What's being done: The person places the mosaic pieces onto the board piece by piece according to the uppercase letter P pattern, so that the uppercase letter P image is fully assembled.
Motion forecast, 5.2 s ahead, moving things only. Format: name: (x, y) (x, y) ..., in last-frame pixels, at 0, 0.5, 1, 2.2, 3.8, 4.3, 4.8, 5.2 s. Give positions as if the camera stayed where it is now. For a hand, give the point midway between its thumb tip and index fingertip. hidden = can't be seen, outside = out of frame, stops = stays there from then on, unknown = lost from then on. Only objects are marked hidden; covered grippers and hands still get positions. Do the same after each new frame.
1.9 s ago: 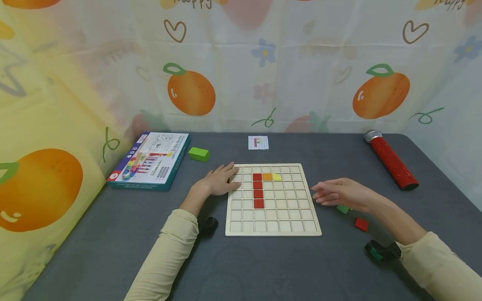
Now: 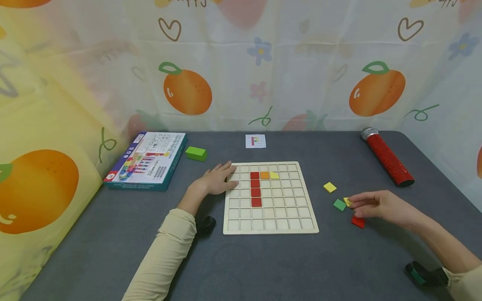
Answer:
red square tile: (359, 222) (356, 220) (357, 217) (344, 203) (294, 200) (283, 202) (271, 205) (265, 208)
right hand: (346, 206) (344, 214) (345, 215) (337, 202) (290, 200) (278, 202) (266, 205) (260, 207)

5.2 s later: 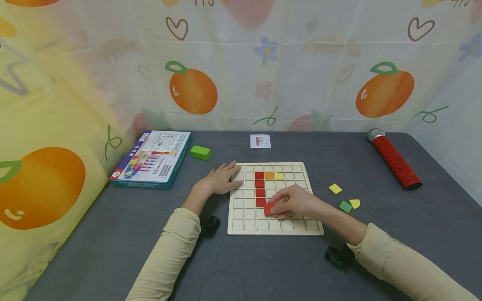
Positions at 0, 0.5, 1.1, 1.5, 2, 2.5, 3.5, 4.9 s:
right hand: (265, 208) (261, 209) (260, 209) (259, 210) (260, 208) (279, 196) (319, 181) (334, 194)

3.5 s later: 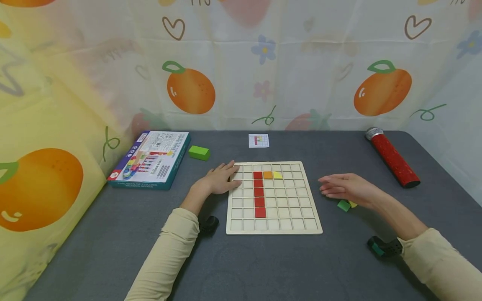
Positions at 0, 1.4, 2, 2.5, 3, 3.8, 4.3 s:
green square tile: (343, 206) (343, 206) (345, 205) (342, 201) (335, 196) (307, 196) (292, 195)
right hand: (318, 179) (333, 192) (334, 200) (330, 197) (328, 195) (301, 194) (288, 194)

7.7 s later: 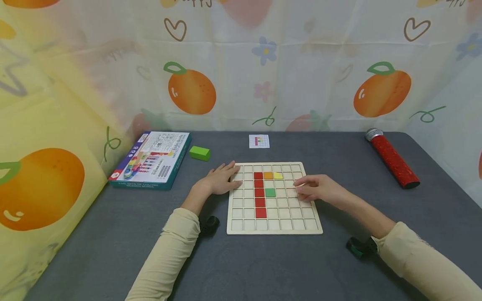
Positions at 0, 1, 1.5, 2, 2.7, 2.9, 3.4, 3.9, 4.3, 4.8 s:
yellow quarter-circle tile: (360, 207) (360, 207) (360, 207) (360, 207) (358, 207) (359, 206) (358, 205) (354, 196) (342, 192) (329, 188)
right hand: (291, 187) (322, 177) (335, 178) (343, 185) (349, 200) (351, 202) (351, 202) (346, 196) (337, 192) (323, 187)

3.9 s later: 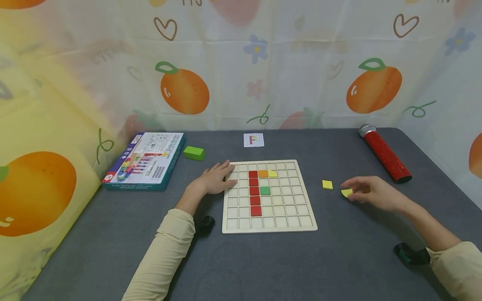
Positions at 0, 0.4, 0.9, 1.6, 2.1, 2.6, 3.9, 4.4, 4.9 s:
yellow quarter-circle tile: (347, 192) (336, 189) (323, 185) (306, 185) (292, 185) (284, 187) (278, 190) stops
right hand: (339, 192) (331, 189) (317, 184) (299, 183) (286, 184) (278, 186) (273, 186) (271, 185) (271, 182)

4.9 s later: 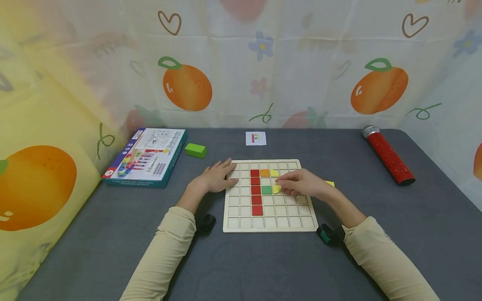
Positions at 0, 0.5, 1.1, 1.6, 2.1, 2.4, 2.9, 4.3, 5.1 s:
yellow square tile: (331, 183) (331, 183) (331, 183) (331, 183) (330, 186) (329, 185) (330, 186) (315, 178) (294, 178)
right hand: (273, 182) (280, 173) (302, 160) (316, 166) (320, 177) (321, 182) (321, 183) (310, 175) (291, 176)

